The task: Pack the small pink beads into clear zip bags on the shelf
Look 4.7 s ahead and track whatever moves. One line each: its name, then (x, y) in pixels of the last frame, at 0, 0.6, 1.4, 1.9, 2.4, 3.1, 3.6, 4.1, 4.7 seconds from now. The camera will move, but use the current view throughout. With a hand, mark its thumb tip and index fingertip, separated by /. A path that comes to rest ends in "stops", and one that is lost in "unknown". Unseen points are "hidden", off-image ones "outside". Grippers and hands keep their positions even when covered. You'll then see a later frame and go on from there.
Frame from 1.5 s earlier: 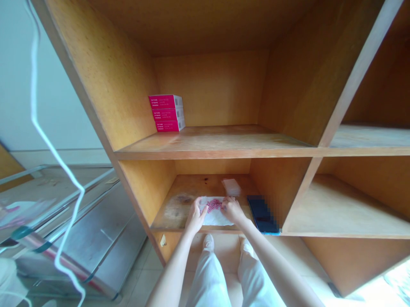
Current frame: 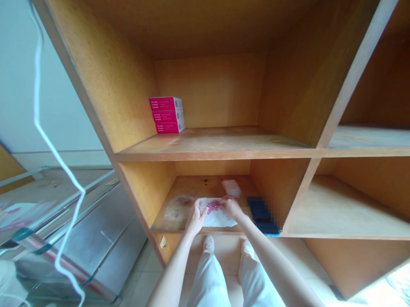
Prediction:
small clear zip bag: (202, 206) (203, 207) (208, 204) (210, 202) (210, 205) (212, 206) (212, 207) (211, 207) (214, 196)
left hand: (206, 209)/(201, 200) (206, 209)/(202, 199) (205, 195)/(206, 197) (207, 194)/(207, 195) (208, 196)/(207, 198) (212, 199)/(211, 199) (212, 199)/(212, 199) (209, 203)/(209, 204) (209, 204)/(200, 186)
right hand: (223, 205)/(221, 209) (207, 197)/(206, 204) (212, 196)/(211, 193) (215, 195)/(213, 195) (215, 197)/(214, 200) (215, 198)/(215, 201) (214, 199)/(213, 200) (214, 202)/(214, 209) (221, 191)/(216, 190)

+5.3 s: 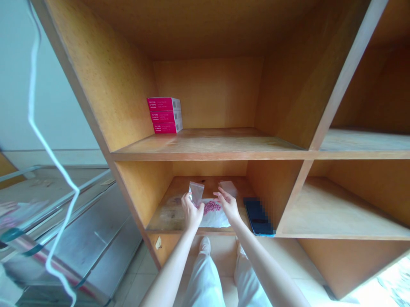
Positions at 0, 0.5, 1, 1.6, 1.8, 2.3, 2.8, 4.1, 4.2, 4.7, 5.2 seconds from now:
small clear zip bag: hidden hidden (227, 186) (227, 184) (226, 185) (230, 178) (210, 199) (207, 209) (207, 209) (206, 210) (205, 207)
left hand: (199, 203)/(192, 192) (197, 199)/(194, 194) (196, 199)/(198, 196) (196, 199)/(196, 194) (196, 199)/(196, 195) (196, 198)/(196, 194) (208, 196)/(199, 194) (204, 204)/(206, 209) (204, 205)/(206, 210) (202, 205)/(203, 210) (201, 205)/(202, 211)
right hand: (219, 193)/(218, 187) (225, 201)/(222, 200) (225, 192)/(227, 186) (226, 189)/(227, 190) (229, 186)/(229, 188) (240, 182)/(237, 180) (221, 210)/(218, 209) (208, 207)/(206, 208) (207, 207)/(206, 208) (207, 207)/(206, 209) (209, 207)/(207, 204)

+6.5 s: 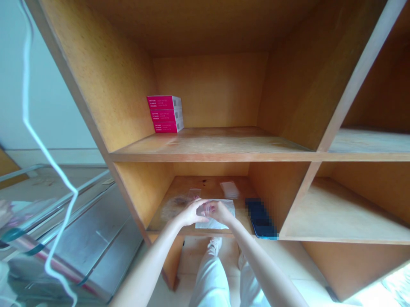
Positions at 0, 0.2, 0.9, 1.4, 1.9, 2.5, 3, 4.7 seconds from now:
left hand: (208, 222)/(210, 202) (209, 218)/(209, 203) (203, 204)/(199, 197) (203, 207)/(198, 198) stops
right hand: (202, 214)/(202, 213) (205, 208)/(205, 211) (220, 207)/(215, 208) (219, 207)/(215, 210) (212, 195)/(210, 195) (215, 193)/(211, 195) unknown

